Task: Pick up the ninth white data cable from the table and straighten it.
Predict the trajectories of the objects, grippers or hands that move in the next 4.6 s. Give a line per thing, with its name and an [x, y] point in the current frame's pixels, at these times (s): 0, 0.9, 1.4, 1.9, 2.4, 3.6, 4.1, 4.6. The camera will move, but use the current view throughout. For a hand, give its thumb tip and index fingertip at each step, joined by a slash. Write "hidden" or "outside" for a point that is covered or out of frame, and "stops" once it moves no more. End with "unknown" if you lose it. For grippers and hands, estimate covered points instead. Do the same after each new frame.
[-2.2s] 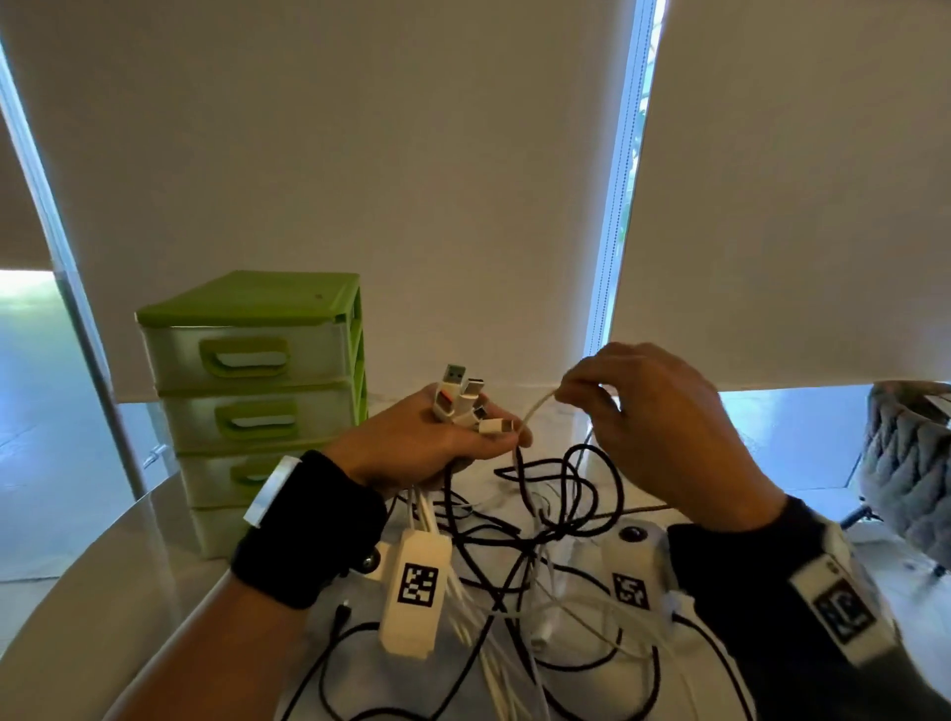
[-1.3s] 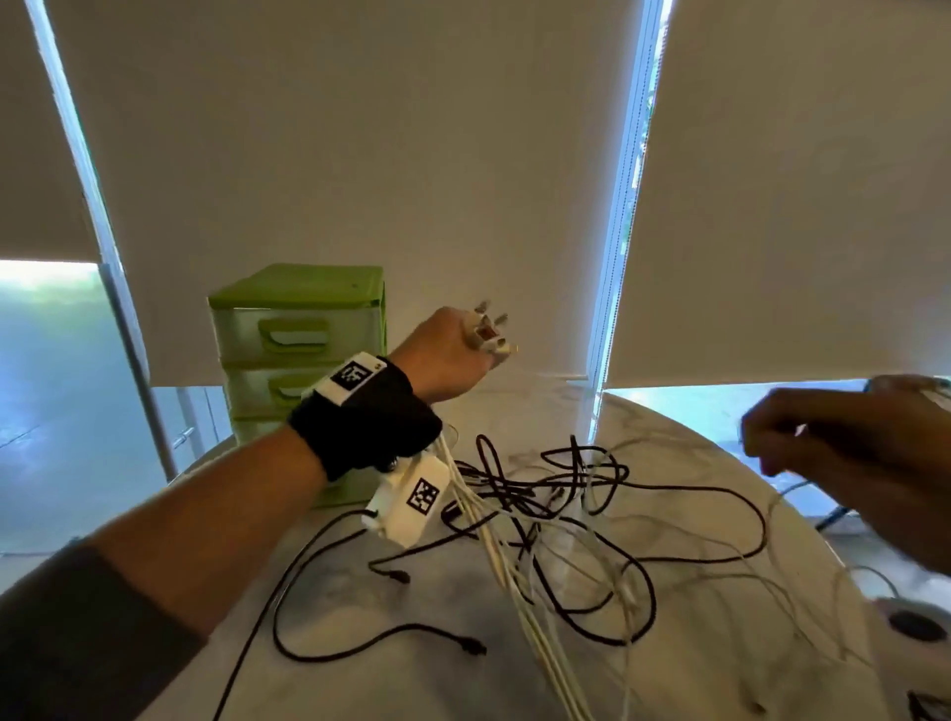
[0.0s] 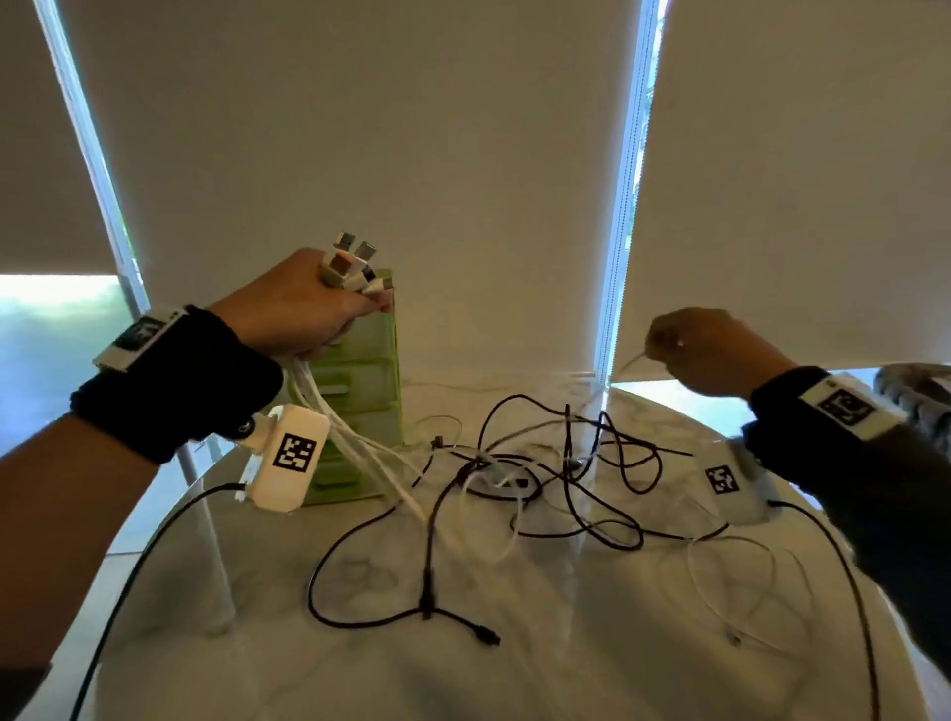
bundle of white data cables: [342, 434] [363, 472] [513, 472] [627, 489] [665, 506] [797, 518] [911, 615] [846, 580]
white data cable: [557, 421] [497, 529] hidden hidden hidden hidden hidden hidden
tangle of black cables: [562, 476] [563, 463] [790, 520] stops
left hand: [390, 293]/[391, 313] [418, 282]/[419, 310] [560, 260]/[556, 307] [644, 366]/[651, 380] [707, 373]/[735, 351] [692, 303]/[676, 380] [854, 324]/[812, 403] [766, 310]/[741, 373]
right hand: [653, 345]/[646, 352] [566, 346]/[567, 344] [481, 418]/[457, 425] [599, 299]/[567, 303] [763, 283]/[706, 243] [849, 616]/[874, 635] outside/[900, 525] outside

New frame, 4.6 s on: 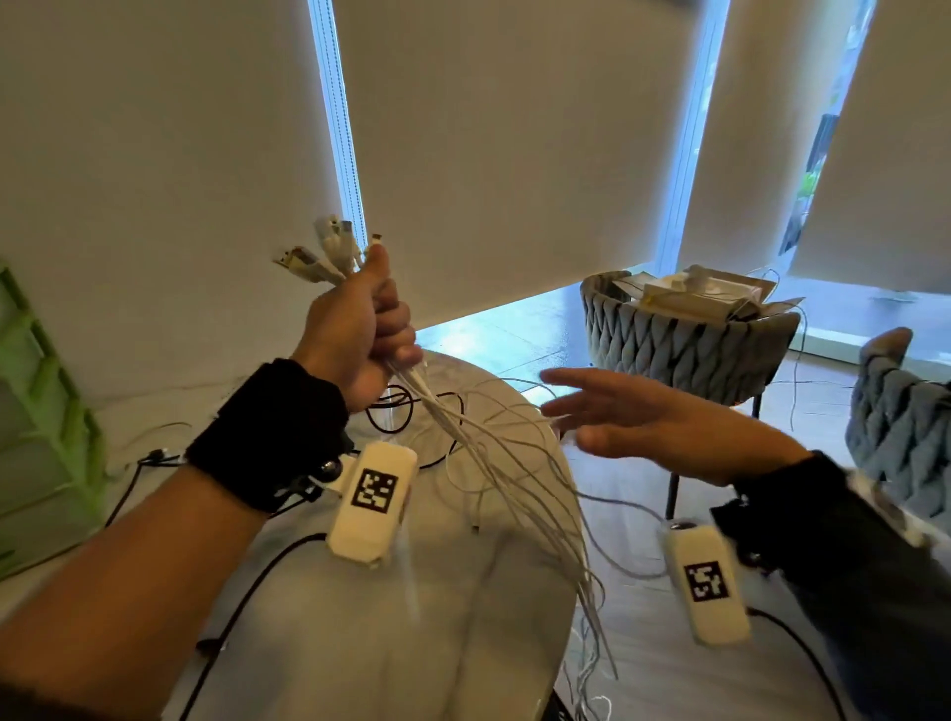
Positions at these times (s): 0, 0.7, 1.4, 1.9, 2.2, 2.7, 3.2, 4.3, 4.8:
bundle of white data cables: [483, 453] [421, 482] [549, 553] [533, 567] [516, 548] [492, 511] [547, 500] [500, 451] [622, 440]
white data cable: [520, 384] [587, 424] [662, 553] [613, 428] [639, 436] [633, 377] [630, 499] hidden hidden
left hand: [389, 240]/[371, 303] [388, 275]/[356, 324] [628, 426]/[608, 443] [551, 447]/[555, 463] [512, 406]/[521, 433] [451, 349]/[461, 380] [517, 328]/[512, 382] [405, 267]/[404, 309] [624, 452]/[633, 377]
right hand: [573, 439]/[534, 374] [596, 466]/[654, 483] [576, 497]/[573, 416] [630, 417]/[619, 439] [677, 442]/[669, 461] [683, 457]/[678, 465] [582, 451]/[569, 403] [726, 463]/[750, 507] [592, 415]/[593, 427]

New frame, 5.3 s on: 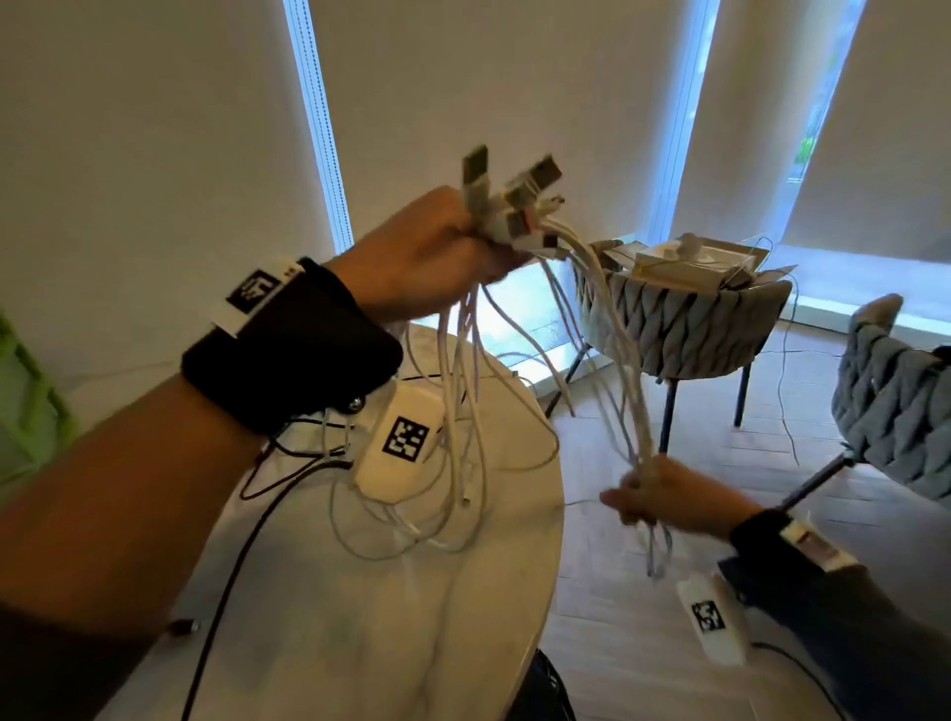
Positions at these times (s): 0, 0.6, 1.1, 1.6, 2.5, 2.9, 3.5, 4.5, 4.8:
bundle of white data cables: [468, 334] [420, 290] [374, 333] [337, 357] [464, 377] [551, 417] [548, 450] [593, 397] [608, 373]
left hand: [532, 246]/[520, 268] [447, 128]/[441, 157] [415, 211]/[431, 221] [426, 240]/[415, 262] [513, 206]/[492, 258] [547, 170]/[523, 260] [553, 249]/[532, 324] [538, 196]/[525, 288] [529, 233]/[515, 305]
right hand: [597, 497]/[628, 525] [741, 694]/[734, 642] [686, 513]/[692, 502] [553, 406]/[544, 406] [600, 343]/[573, 325] [514, 513]/[524, 516] [617, 522]/[585, 481] [606, 447]/[625, 467] [659, 371]/[657, 387]

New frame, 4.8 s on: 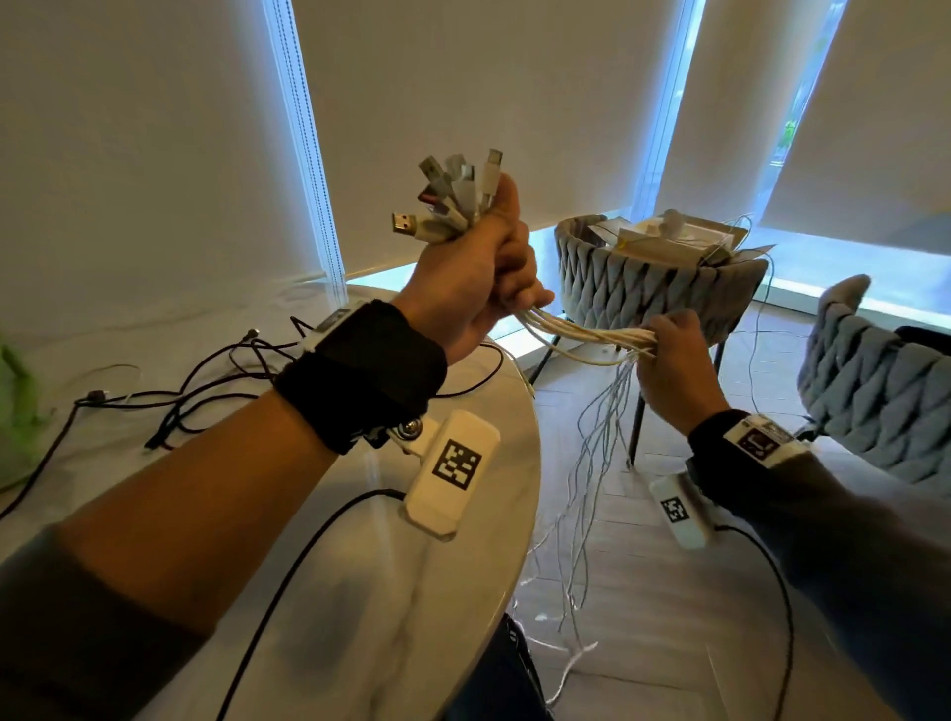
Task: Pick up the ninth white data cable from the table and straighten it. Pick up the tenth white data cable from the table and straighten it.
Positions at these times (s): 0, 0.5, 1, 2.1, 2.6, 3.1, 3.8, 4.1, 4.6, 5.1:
bundle of white data cables: [587, 334] [519, 434] [460, 474] [364, 456] [253, 500] [243, 507] [225, 475] [216, 480] [143, 458] [221, 466]
white data cable: hidden hidden hidden hidden [405, 379] [419, 336] [259, 356] [226, 392] [284, 331] [260, 168]
left hand: [512, 184]/[495, 258] [549, 281]/[522, 315] [505, 342]/[466, 378] [332, 279]/[286, 336] [158, 337]/[120, 409] [167, 347]/[133, 410] [183, 366]/[213, 344] [137, 343]/[182, 375] outside [216, 316]/[246, 319]
right hand: [637, 337]/[634, 353] [536, 221]/[503, 209] [362, 300]/[347, 316] [379, 279]/[386, 286] [470, 365]/[447, 355] [460, 312]/[469, 317] [266, 335]/[244, 324] [220, 375]/[204, 376] [373, 327]/[397, 334] [112, 105]/[106, 129]

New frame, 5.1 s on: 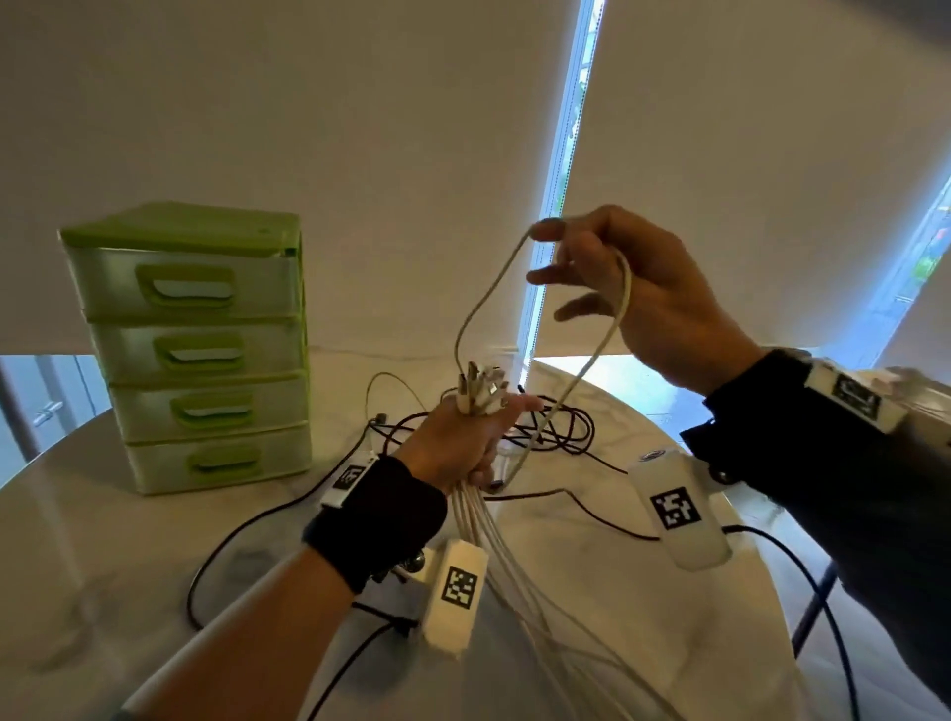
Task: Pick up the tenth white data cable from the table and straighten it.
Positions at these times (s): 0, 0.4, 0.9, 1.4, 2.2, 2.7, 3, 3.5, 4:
bundle of white data cables: [483, 535] [472, 503] [460, 492] [470, 511] [489, 562] [648, 597] [787, 643] [803, 620] [868, 526]
white data cable: [624, 290] [650, 419] [591, 428] [600, 461] [636, 361] [818, 602] hidden hidden hidden
left hand: [516, 395]/[538, 405] [414, 341]/[451, 346] [477, 351]/[474, 379] [495, 358]/[503, 362] [547, 402]/[535, 432] [667, 387]/[683, 446] [794, 416]/[826, 498] [784, 368]/[849, 448] [804, 392]/[839, 473]
right hand: [571, 238]/[564, 256] [584, 403]/[576, 415] [604, 368]/[587, 367] [523, 327]/[511, 362] [558, 360]/[538, 389] [857, 483]/[882, 504] [698, 593]/[690, 560] [756, 702]/[711, 646] [910, 493]/[906, 501]

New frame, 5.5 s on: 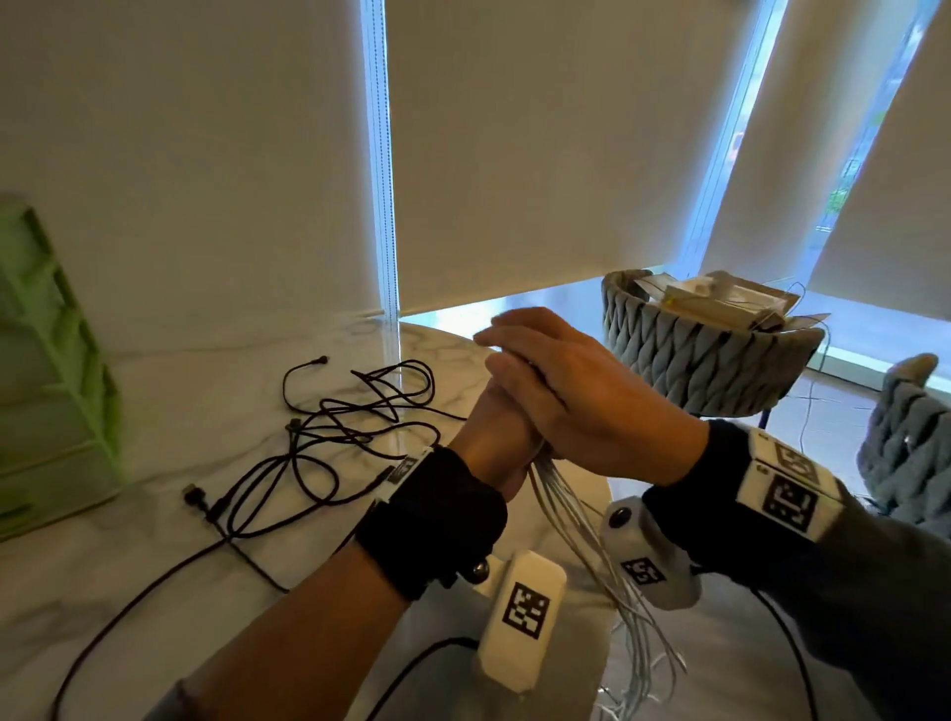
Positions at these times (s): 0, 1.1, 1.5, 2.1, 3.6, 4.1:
bundle of white data cables: [572, 520] [232, 649] [249, 624] [278, 558] [203, 579] [301, 529]
tangle of black cables: [334, 424] [334, 424] [337, 423] [291, 471] [359, 370] [385, 377]
left hand: [573, 365]/[580, 363] [284, 449]/[200, 470] [265, 413]/[195, 453] [246, 392]/[284, 387] [167, 354]/[197, 358] [290, 344]/[302, 317]

